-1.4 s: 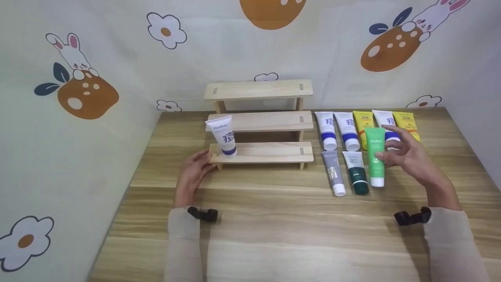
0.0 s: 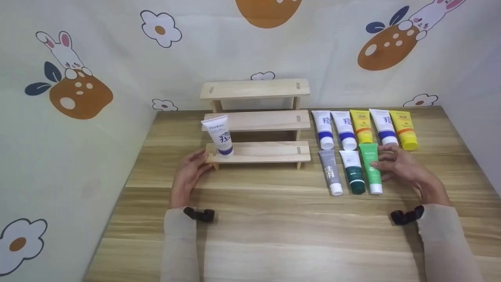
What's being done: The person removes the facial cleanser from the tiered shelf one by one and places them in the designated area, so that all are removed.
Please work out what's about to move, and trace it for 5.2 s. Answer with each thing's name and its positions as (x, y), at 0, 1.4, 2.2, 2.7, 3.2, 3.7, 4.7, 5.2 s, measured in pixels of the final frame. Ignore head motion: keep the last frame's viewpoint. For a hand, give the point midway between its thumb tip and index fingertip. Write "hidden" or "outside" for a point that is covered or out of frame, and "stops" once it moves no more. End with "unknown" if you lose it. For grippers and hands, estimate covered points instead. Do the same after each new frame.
white cleanser tube with blue band: (220, 136) (220, 136) (220, 136) (220, 136) (220, 136) (221, 136) (233, 138) (249, 137)
right hand: (371, 158) (368, 148) (296, 130) (255, 130) (230, 133) (221, 133) (230, 136) (247, 135)

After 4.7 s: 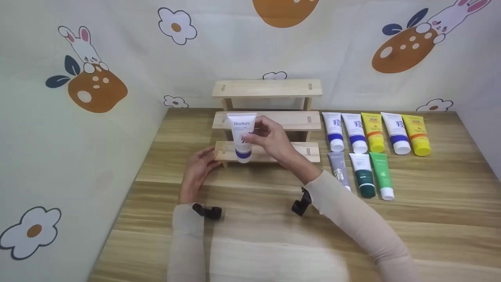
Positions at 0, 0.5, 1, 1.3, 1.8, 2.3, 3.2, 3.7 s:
white cleanser tube with blue band: (243, 137) (259, 136) (299, 136) (330, 130) (378, 132) (406, 143) (411, 171) (407, 177)
right hand: (241, 134) (259, 133) (299, 131) (332, 125) (381, 126) (410, 133) (410, 156) (406, 162)

